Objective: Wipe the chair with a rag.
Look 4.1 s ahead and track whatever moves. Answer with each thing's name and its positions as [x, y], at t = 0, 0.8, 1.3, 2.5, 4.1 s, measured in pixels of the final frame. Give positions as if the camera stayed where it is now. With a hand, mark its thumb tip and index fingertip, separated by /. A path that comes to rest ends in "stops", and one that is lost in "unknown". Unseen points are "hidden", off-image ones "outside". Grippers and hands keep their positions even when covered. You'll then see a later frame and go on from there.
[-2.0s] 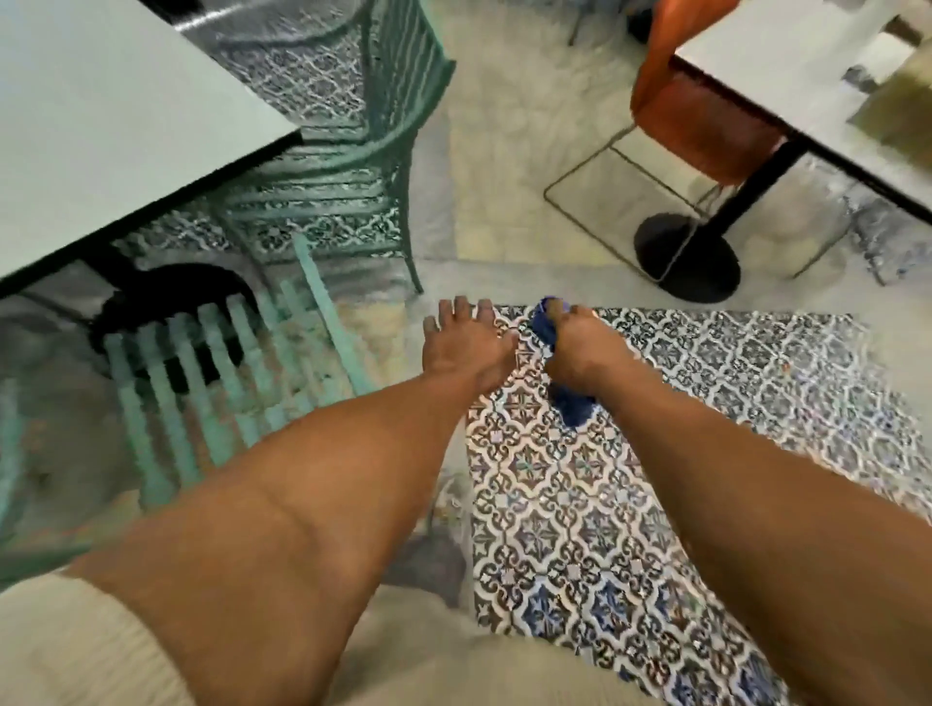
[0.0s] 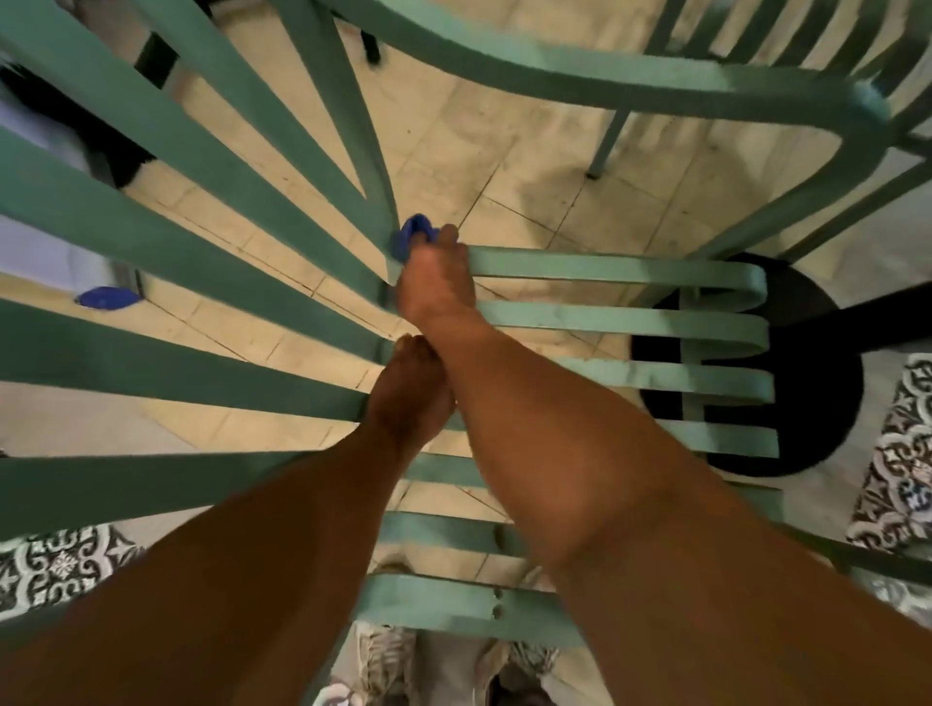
blue rag: [417, 236] [530, 312] [468, 352] [389, 523] [553, 622]
left hand: [466, 367]/[465, 344] [462, 371]/[444, 367] [453, 388]/[448, 355] [468, 377]/[452, 347] [469, 378]/[453, 352]
right hand: [437, 287]/[437, 246] [566, 330]/[572, 322] [451, 382]/[463, 341] [411, 525]/[423, 481] [566, 613]/[563, 578]

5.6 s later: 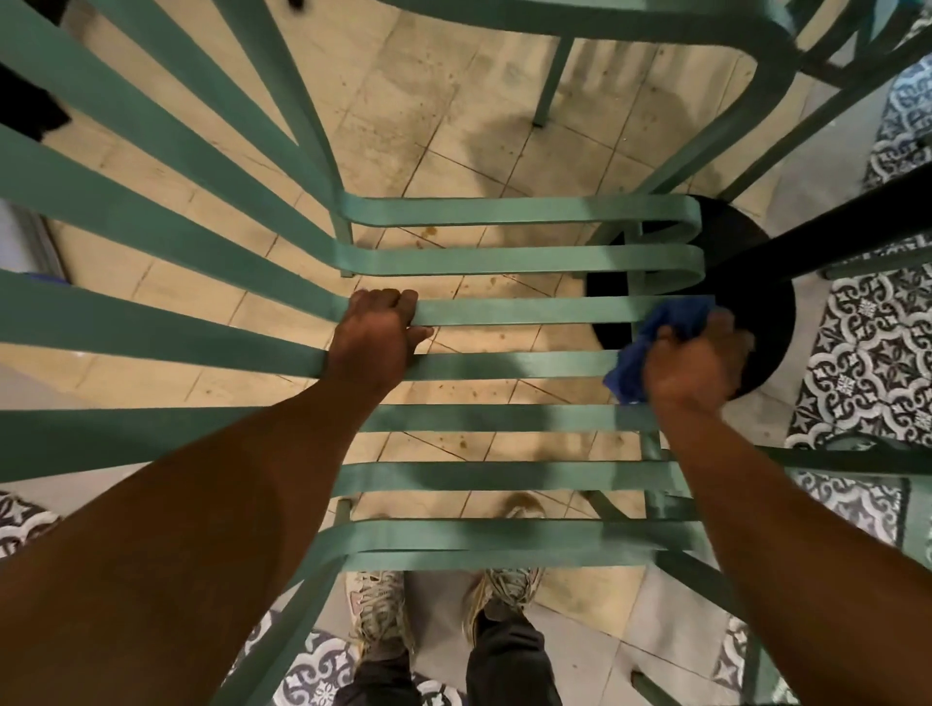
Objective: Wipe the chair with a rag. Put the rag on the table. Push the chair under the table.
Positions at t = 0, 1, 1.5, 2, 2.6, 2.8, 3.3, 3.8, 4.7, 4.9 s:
blue rag: [652, 346] [407, 236] [477, 366] hidden hidden outside outside outside stops
left hand: [424, 330]/[407, 305] [423, 318]/[410, 298] [515, 277]/[501, 330] unknown
right hand: [643, 325]/[666, 313] [427, 248]/[418, 222] [491, 347]/[493, 317] unknown

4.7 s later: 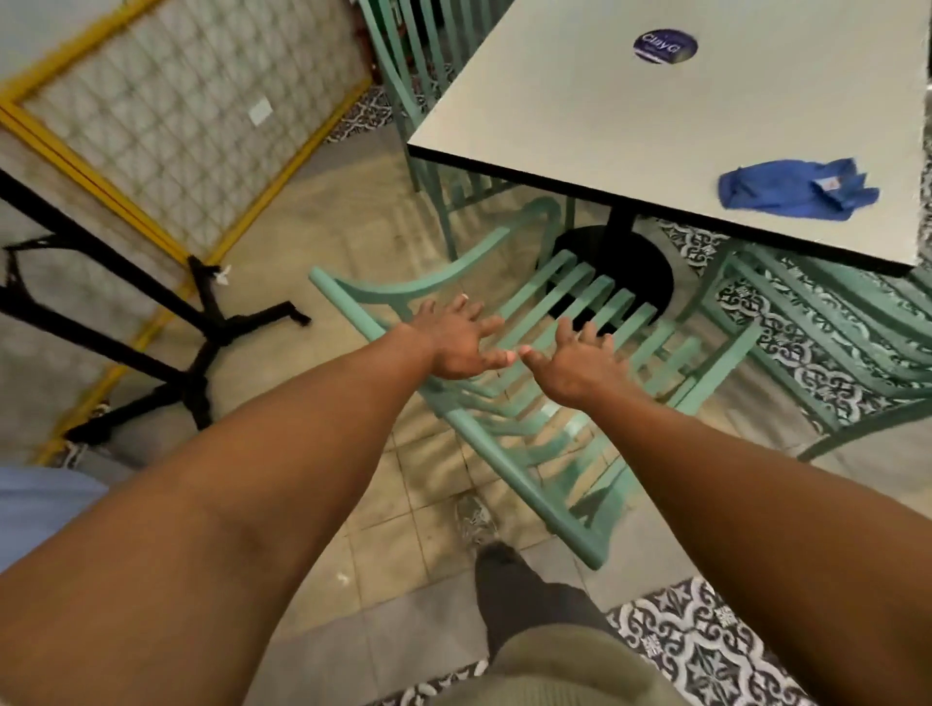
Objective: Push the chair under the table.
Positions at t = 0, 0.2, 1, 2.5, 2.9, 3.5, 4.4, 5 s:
green slatted armchair: [546, 400] [546, 400] [551, 350] [516, 346] [535, 315] [544, 289] [548, 285] [713, 329]
left hand: [516, 355]/[502, 313] [489, 328]/[488, 290] [398, 374]/[408, 346] [396, 375]/[374, 359] [434, 338]/[408, 324] [447, 298]/[421, 289] [454, 300]/[430, 297] [771, 617]/[813, 545]
right hand: [523, 346]/[565, 314] [507, 320]/[550, 296] [417, 401]/[484, 401] [442, 407]/[490, 425] [479, 358]/[526, 376] [488, 320]/[530, 341] [500, 325]/[542, 347] [798, 664]/outside

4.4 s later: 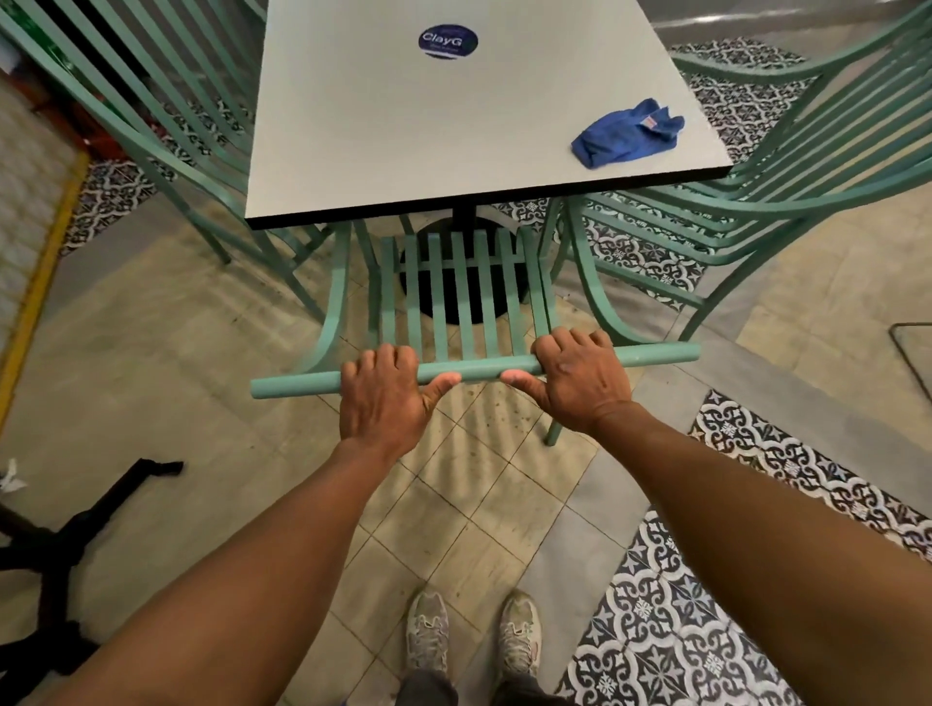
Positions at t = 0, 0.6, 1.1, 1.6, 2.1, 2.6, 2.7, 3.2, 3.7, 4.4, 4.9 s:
green slatted armchair: [462, 298] [568, 300] stops
green slatted armchair: [684, 226] [684, 226] [684, 226] [684, 226] [684, 226] [684, 226] [684, 226] [700, 171] [706, 175] [723, 184] [676, 183]
left hand: [450, 367]/[404, 376] [888, 482]/[859, 407] outside outside outside outside outside outside outside outside outside
right hand: [509, 367]/[546, 365] [914, 502]/outside outside outside outside outside outside outside outside outside outside

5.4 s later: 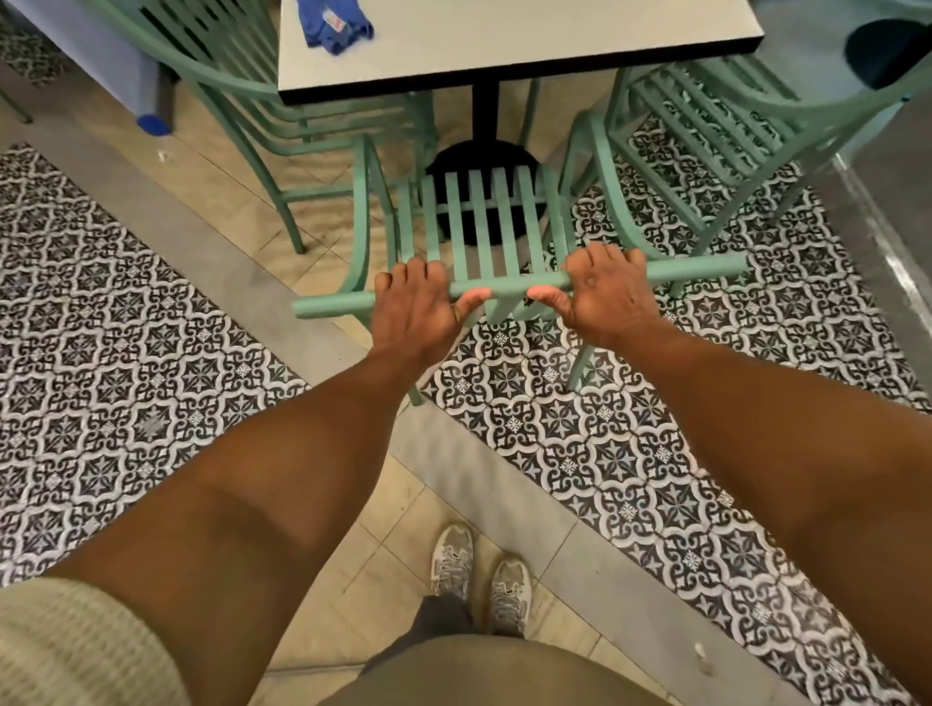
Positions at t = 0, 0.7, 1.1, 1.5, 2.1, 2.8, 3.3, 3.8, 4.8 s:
green slatted armchair: [485, 233] [487, 211] [480, 209] [484, 210] [536, 211] stops
green slatted armchair: [706, 124] [706, 124] [706, 124] [706, 124] [706, 124] [706, 124] [706, 124] [706, 124] [812, 114]
left hand: [482, 287]/[433, 292] [478, 255]/[432, 261] [479, 255]/[432, 263] [479, 254]/[436, 249] [771, 399]/[745, 332] outside outside outside outside
right hand: [538, 285]/[579, 287] [529, 254]/[572, 258] [528, 256]/[571, 260] [531, 257]/[568, 244] [799, 399]/[852, 365] outside outside outside outside

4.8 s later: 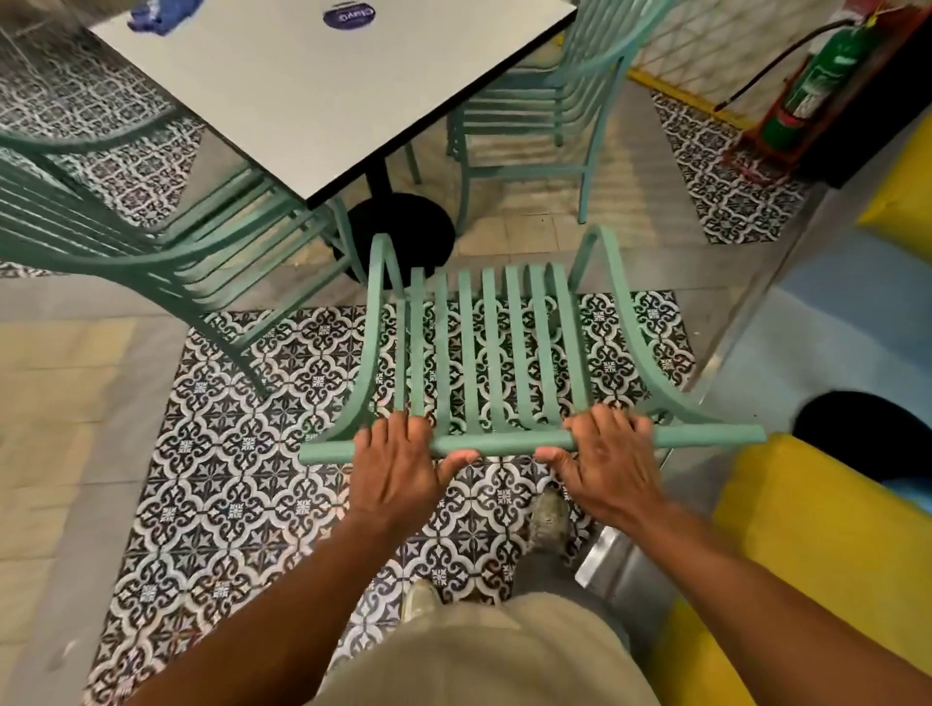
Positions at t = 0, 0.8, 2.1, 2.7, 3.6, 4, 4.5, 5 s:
green slatted armchair: [491, 349] [467, 292] [455, 252] [444, 244] [451, 167] stops
left hand: [466, 446]/[421, 452] [564, 287]/[525, 312] [578, 197]/[547, 231] [584, 190]/[548, 227] [854, 24]/[811, 11] outside outside outside
right hand: [547, 438]/[576, 443] [608, 259]/[623, 260] [609, 162]/[619, 167] [613, 153]/[617, 166] [856, 31]/[876, 15] outside outside outside

